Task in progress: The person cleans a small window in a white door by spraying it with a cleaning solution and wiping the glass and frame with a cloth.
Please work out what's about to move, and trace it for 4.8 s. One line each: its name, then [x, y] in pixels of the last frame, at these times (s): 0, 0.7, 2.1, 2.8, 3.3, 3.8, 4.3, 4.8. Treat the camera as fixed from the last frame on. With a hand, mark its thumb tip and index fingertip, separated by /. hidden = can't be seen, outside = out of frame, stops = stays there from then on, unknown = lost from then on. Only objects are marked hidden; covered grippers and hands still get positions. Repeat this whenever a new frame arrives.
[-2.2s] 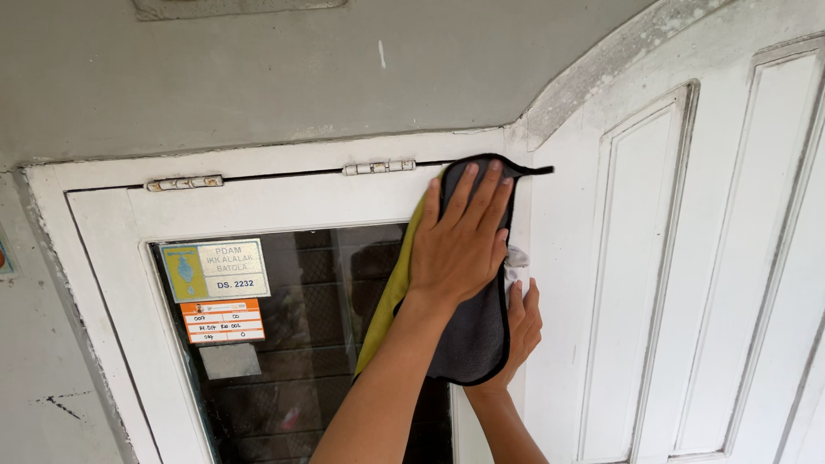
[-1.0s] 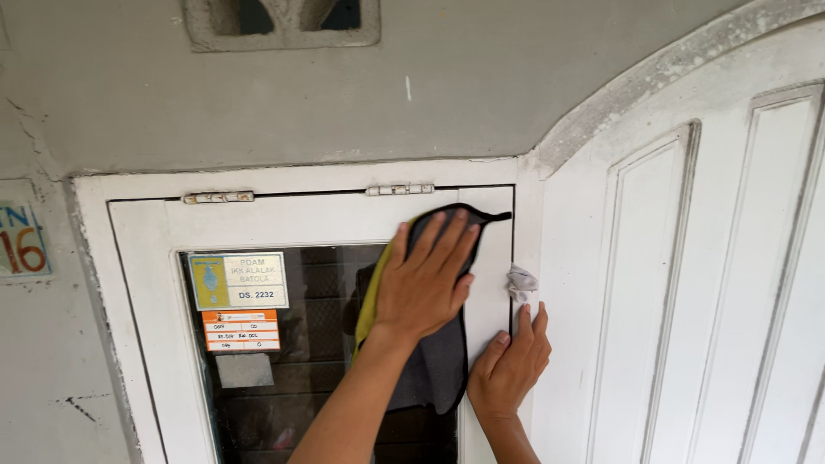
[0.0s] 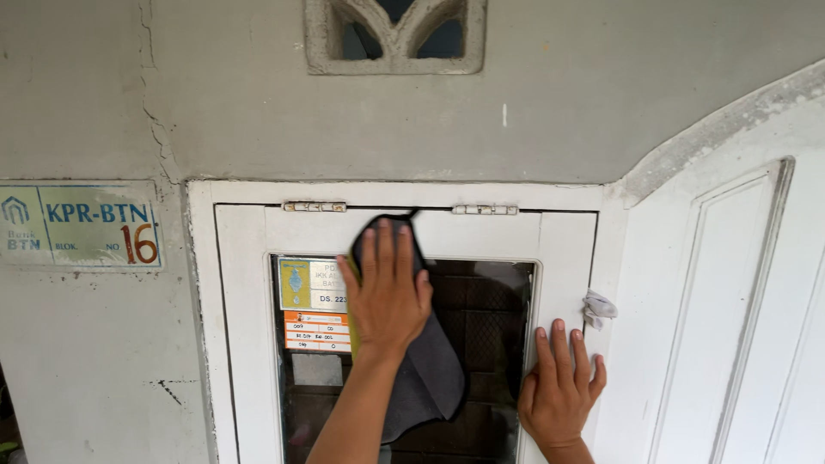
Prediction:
gray and yellow microfiber cloth: [402, 330] [385, 325] [429, 312] [385, 315] [415, 312] [405, 315] [332, 330] [362, 319]
left hand: [421, 272]/[399, 229] [404, 271]/[375, 229] [462, 257]/[460, 220] [408, 261]/[390, 215] [454, 270]/[438, 219] [461, 266]/[440, 219] [368, 281]/[357, 237] [415, 282]/[408, 233]
right hand: [541, 369]/[544, 328] [514, 265]/[526, 225] [527, 268]/[535, 240] [512, 272]/[509, 239] [502, 275]/[499, 239] [509, 273]/[504, 238] [512, 274]/[504, 243] [513, 274]/[508, 243]

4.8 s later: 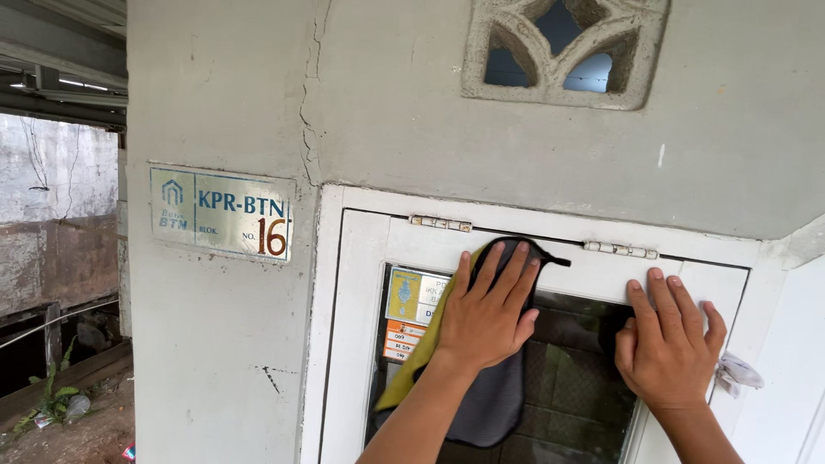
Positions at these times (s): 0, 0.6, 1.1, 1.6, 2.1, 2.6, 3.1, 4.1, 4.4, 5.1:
gray and yellow microfiber cloth: [474, 343] [399, 341] [420, 338] [395, 337] [415, 331] [397, 321] [389, 313] [352, 324] [354, 340] [317, 327]
left hand: [533, 313]/[532, 263] [433, 294]/[424, 248] [465, 301]/[460, 253] [419, 286]/[398, 241] [455, 301]/[450, 252] [419, 261]/[388, 213] [426, 277]/[408, 230] [379, 281]/[355, 234] [378, 315]/[359, 267] [287, 272]/[243, 236]
right hand: [637, 320]/[635, 287] [538, 334]/[539, 288] [491, 283]/[499, 250] [489, 288]/[499, 251] [497, 294]/[502, 254] [442, 257]/[439, 218] [423, 257]/[424, 225] [406, 247]/[420, 215] stops

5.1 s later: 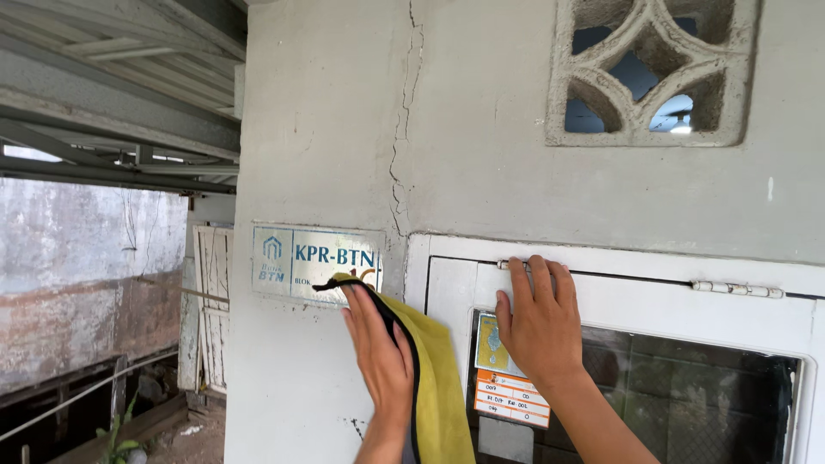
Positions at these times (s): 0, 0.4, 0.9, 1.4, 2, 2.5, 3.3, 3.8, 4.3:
gray and yellow microfiber cloth: [423, 374] [456, 379] [411, 424] [437, 397] [428, 389] [434, 368] [412, 386] [438, 377] [453, 363]
left hand: [389, 319]/[353, 284] [426, 290]/[450, 301] [387, 349]/[407, 357] [438, 279]/[439, 268] [464, 332]/[429, 292] [484, 320]/[461, 271] [459, 344]/[418, 299] [481, 317]/[441, 274] [491, 307]/[466, 257]
right hand: [502, 293]/[516, 260] [505, 294]/[518, 260] [503, 294]/[517, 259] [503, 294]/[517, 260] [505, 290]/[513, 261] [517, 293]/[511, 260] stops

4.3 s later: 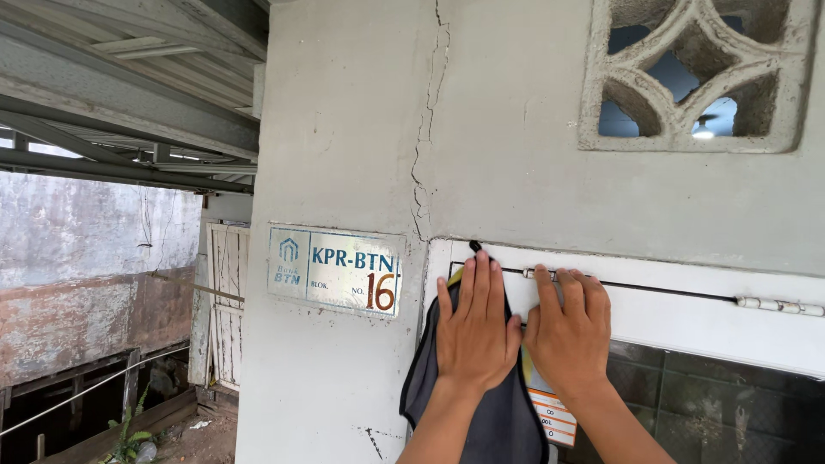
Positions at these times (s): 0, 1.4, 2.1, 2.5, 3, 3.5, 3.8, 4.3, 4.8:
gray and yellow microfiber cloth: [474, 376] [464, 391] [446, 401] [435, 428] [448, 397] outside outside outside outside
left hand: [515, 319]/[489, 266] [478, 320]/[449, 277] [480, 334]/[453, 287] [476, 385]/[452, 333] [482, 335]/[453, 285] [470, 418]/[445, 365] [462, 451]/[437, 401] [475, 461]/[471, 448] outside
right hand: [546, 301]/[542, 269] [547, 301]/[545, 269] [548, 304]/[545, 271] [547, 307]/[544, 271] [549, 307]/[545, 271] [516, 362]/[516, 317] outside/[461, 453] outside outside

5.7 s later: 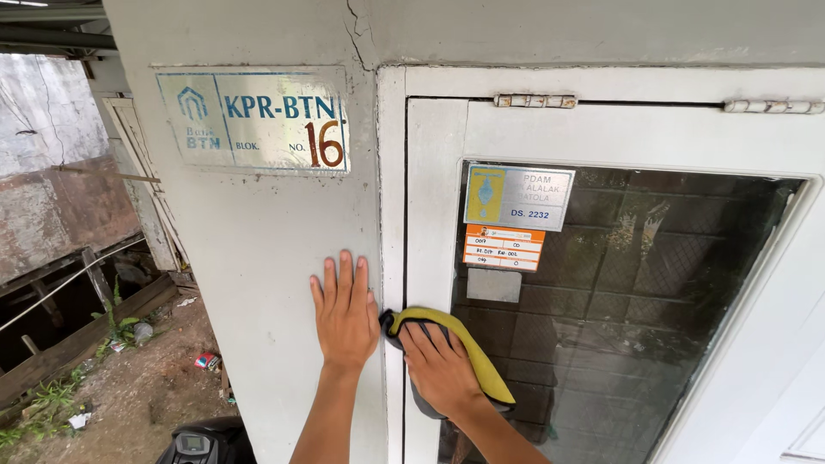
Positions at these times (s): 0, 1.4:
gray and yellow microfiber cloth: [451, 361] [573, 381]
left hand: [366, 294]/[362, 260] [442, 315]/[436, 281]
right hand: [407, 359]/[405, 327] [541, 365]/[573, 335]

